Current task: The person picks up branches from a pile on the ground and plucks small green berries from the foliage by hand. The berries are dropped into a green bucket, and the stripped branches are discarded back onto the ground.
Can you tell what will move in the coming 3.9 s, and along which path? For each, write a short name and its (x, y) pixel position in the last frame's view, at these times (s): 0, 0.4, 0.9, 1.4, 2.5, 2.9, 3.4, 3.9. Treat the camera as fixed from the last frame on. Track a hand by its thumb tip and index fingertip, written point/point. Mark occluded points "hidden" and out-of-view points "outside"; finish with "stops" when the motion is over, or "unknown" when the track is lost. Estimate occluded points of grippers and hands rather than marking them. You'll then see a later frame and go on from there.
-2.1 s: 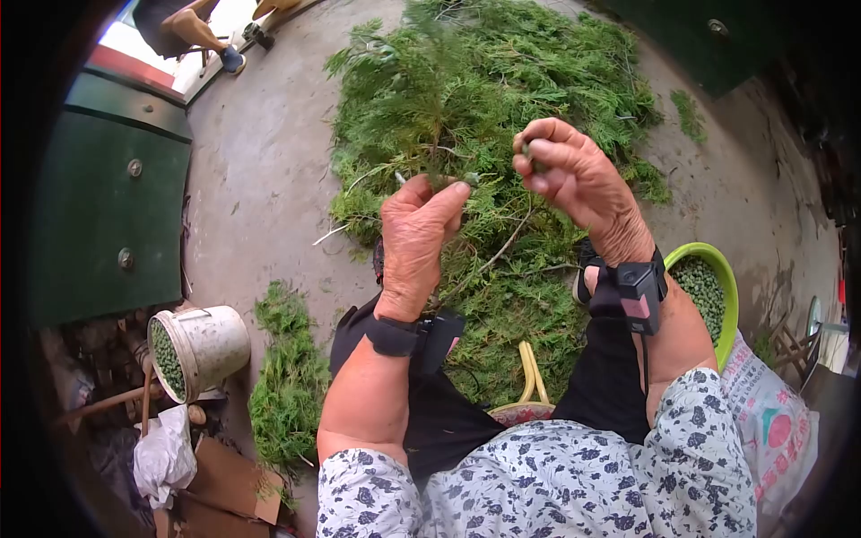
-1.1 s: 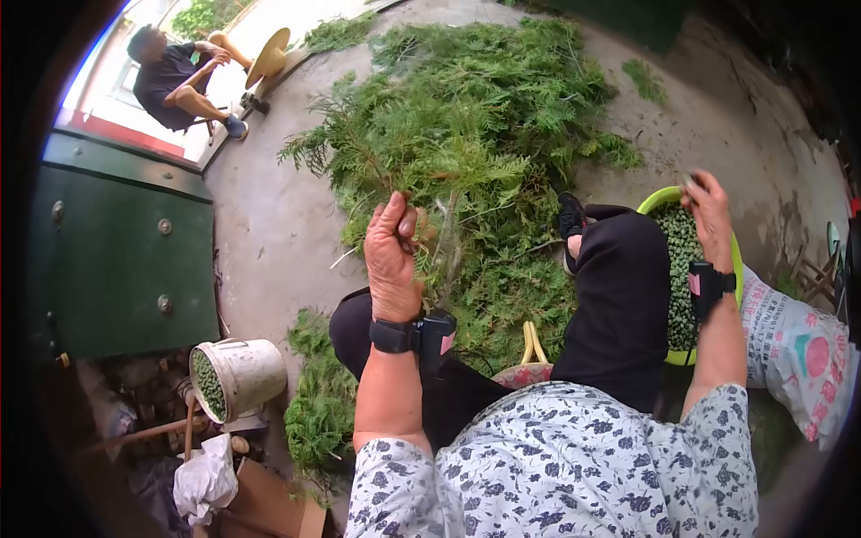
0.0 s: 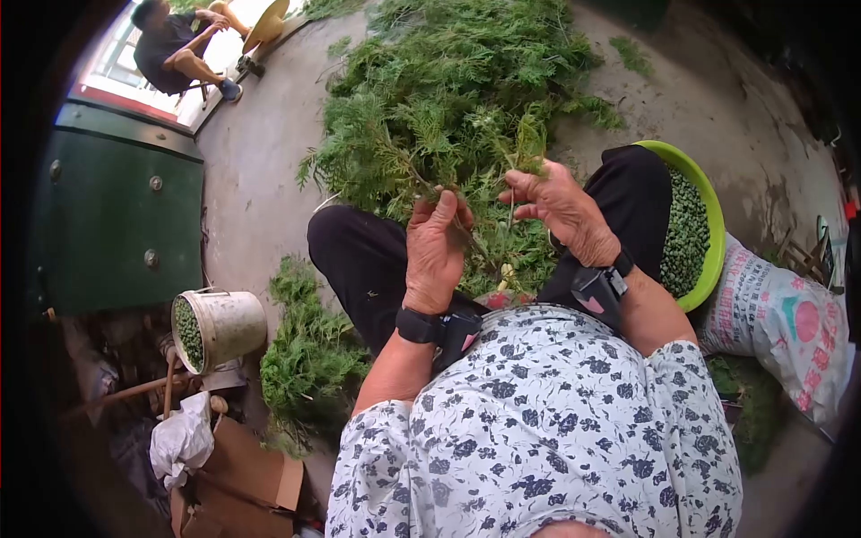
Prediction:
leafy cypress branch with green berries: (451, 182) (471, 185) (472, 193) (466, 217) (471, 191) (471, 192) (488, 203) (492, 192)
left hand: (447, 192)/(441, 189) (448, 199)/(446, 193) (454, 191)/(436, 179) (461, 192)/(462, 195) (470, 220)/(472, 210) (471, 207)/(477, 206) (485, 221)/(489, 220) (488, 228)/(479, 236)
right hand: (515, 166)/(511, 168) (488, 207)/(491, 201) (486, 227)/(495, 214) (482, 240)/(486, 228) (495, 175)/(497, 173) (491, 188)/(489, 183) (487, 213)/(483, 208) (507, 183)/(500, 187)

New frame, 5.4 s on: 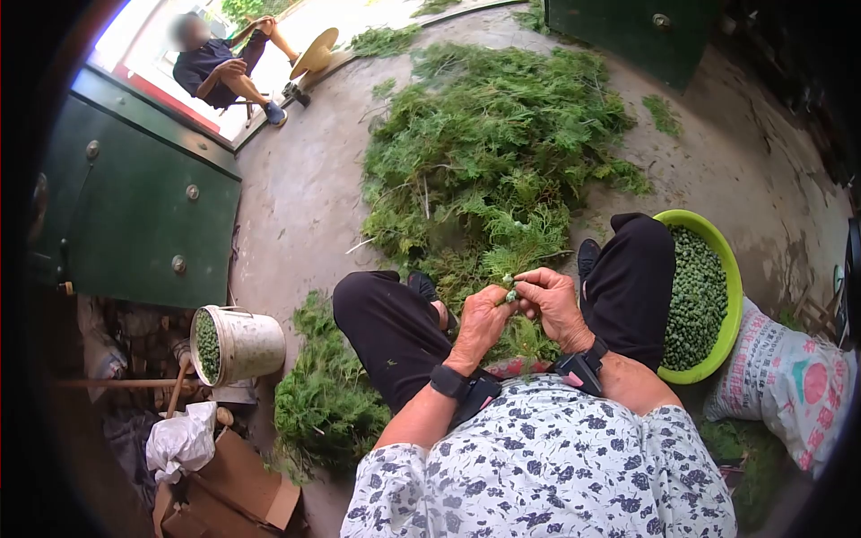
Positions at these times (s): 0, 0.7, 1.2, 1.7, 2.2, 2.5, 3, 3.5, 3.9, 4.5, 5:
leafy cypress branch with green berries: (522, 269) (514, 282) (511, 281) (518, 282) (515, 288) (513, 282) (520, 288) (514, 287) (517, 285) (505, 280) (525, 269)
left hand: (520, 306)/(507, 306) (508, 296)/(505, 297) (507, 297)/(502, 293) (513, 303)/(508, 293) (508, 296)/(501, 299) (504, 299)/(501, 301) (519, 305)/(514, 304) (514, 304)/(508, 306) (515, 304)/(509, 309) (503, 287)/(501, 296) (521, 300)/(509, 299)
right hand: (519, 284)/(517, 281) (528, 267)/(524, 265) (524, 272)/(515, 269) (519, 279)/(515, 274) (527, 270)/(523, 263) (508, 303)/(502, 286) (515, 295)/(513, 290) (513, 300)/(515, 290) (515, 288)/(512, 285) (713, 253)/(719, 241) (698, 231)/(696, 220)

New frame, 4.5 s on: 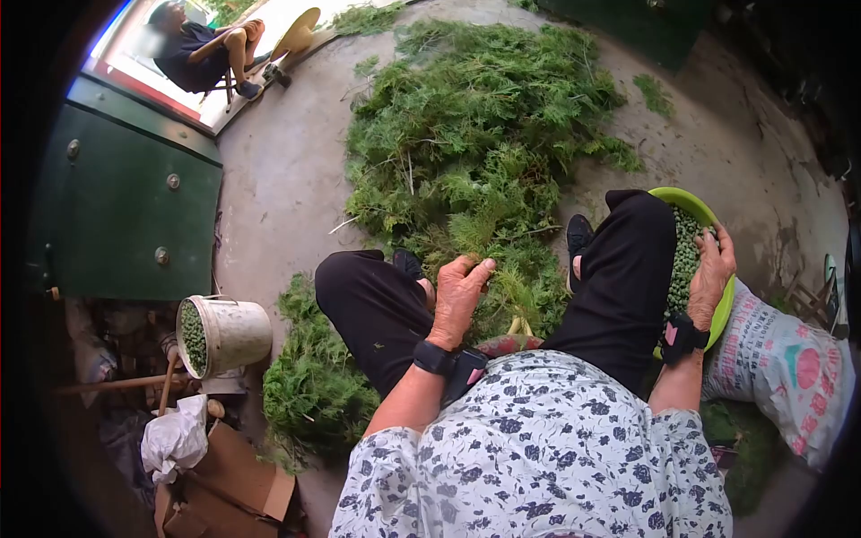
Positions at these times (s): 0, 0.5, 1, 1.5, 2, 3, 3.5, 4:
leafy cypress branch with green berries: (495, 256) (516, 244) (520, 234) (520, 234) (507, 246) (514, 237) (497, 243) (484, 254)
left hand: (493, 263)/(491, 272) (513, 276)/(500, 275) (517, 277)/(508, 269) (507, 272)/(502, 242) (515, 263)/(521, 252) (503, 260)/(497, 260) (497, 257)/(498, 250) (489, 253)/(490, 253)
right hand: (709, 232)/(714, 220) (695, 208)/(693, 197) (543, 238)/(538, 226) (532, 239)/(525, 232) (523, 251)/(520, 237) (532, 245)/(528, 234) (523, 251)/(516, 236) (535, 237)/(531, 222)

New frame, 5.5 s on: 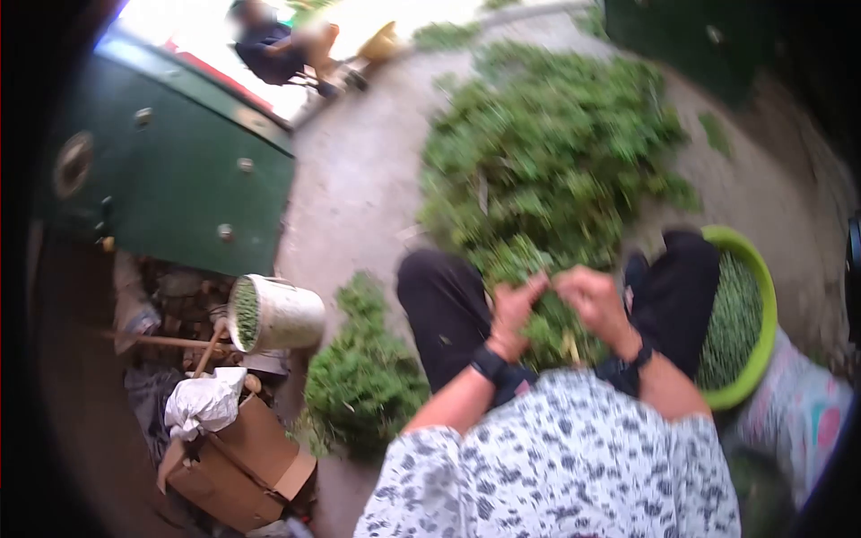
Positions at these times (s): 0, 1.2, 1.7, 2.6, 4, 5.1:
leafy cypress branch with green berries: (531, 280) (543, 286) (539, 299) (533, 292) (553, 306) (563, 318)
left hand: (542, 277)/(546, 277) (555, 290)/(555, 280) (570, 301)/(567, 291) (563, 287)/(562, 277) (590, 317)/(590, 296) (574, 294)/(573, 285)
right hand: (563, 292)/(559, 286) (567, 282)/(563, 267) (575, 294)/(563, 281) (566, 292)/(562, 284) (579, 287)/(574, 279) (584, 274)/(582, 267)

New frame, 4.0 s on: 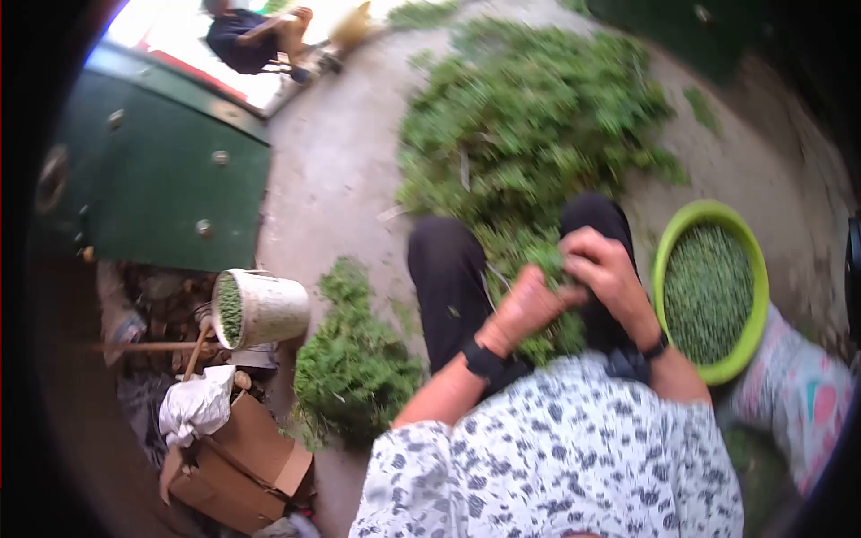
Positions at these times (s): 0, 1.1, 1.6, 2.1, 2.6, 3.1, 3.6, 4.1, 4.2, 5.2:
leafy cypress branch with green berries: (545, 285) (556, 297) (556, 293) (559, 295) (557, 290) (553, 288) (551, 285) (551, 296) (554, 298) (477, 261)
left hand: (584, 295)/(584, 273) (567, 271)/(566, 262) (550, 270)/(548, 256) (559, 270)/(558, 262) (554, 268)/(559, 257) (568, 274)/(573, 263) (571, 283)/(567, 250) (575, 285)/(558, 233) (578, 285)/(561, 231) (404, 197)/(419, 211)
right hand: (572, 264)/(567, 256) (577, 250)/(574, 243) (598, 232)/(585, 235) (589, 245)/(588, 242) (564, 272)/(563, 264) (615, 252)/(616, 243) (722, 252)/(729, 240) (575, 281)/(572, 264) (576, 282)/(572, 267) (712, 246)/(714, 235)

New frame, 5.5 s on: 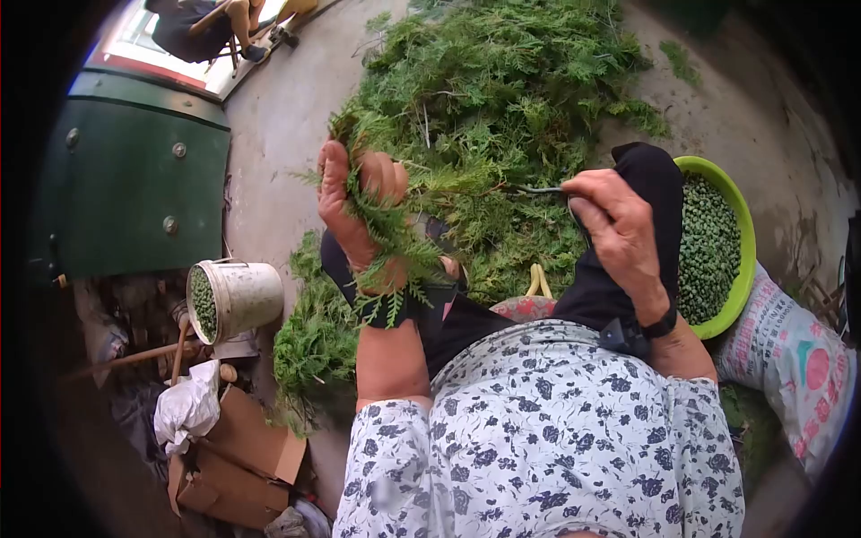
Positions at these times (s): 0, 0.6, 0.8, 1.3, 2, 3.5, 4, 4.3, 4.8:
leafy cypress branch with green berries: (437, 195) (345, 208) (324, 206) (416, 122) (402, 122) (455, 193) (466, 207) (460, 190) (458, 163)
left hand: (321, 153)/(354, 176) (170, 281)/(206, 292) (169, 277)/(195, 286) (264, 176)/(223, 167) (332, 106)/(356, 104) (499, 180)/(491, 192) (481, 175)/(487, 182) (430, 149)/(442, 152) (418, 123)/(435, 124)
right hand: (579, 201)/(574, 185) (506, 238)/(488, 235) (497, 243)/(486, 257) (522, 208)/(518, 208) (518, 231)/(515, 223) (525, 168)/(513, 168) (659, 146)/(661, 138) (714, 197)/(722, 185) (522, 183)/(524, 170)

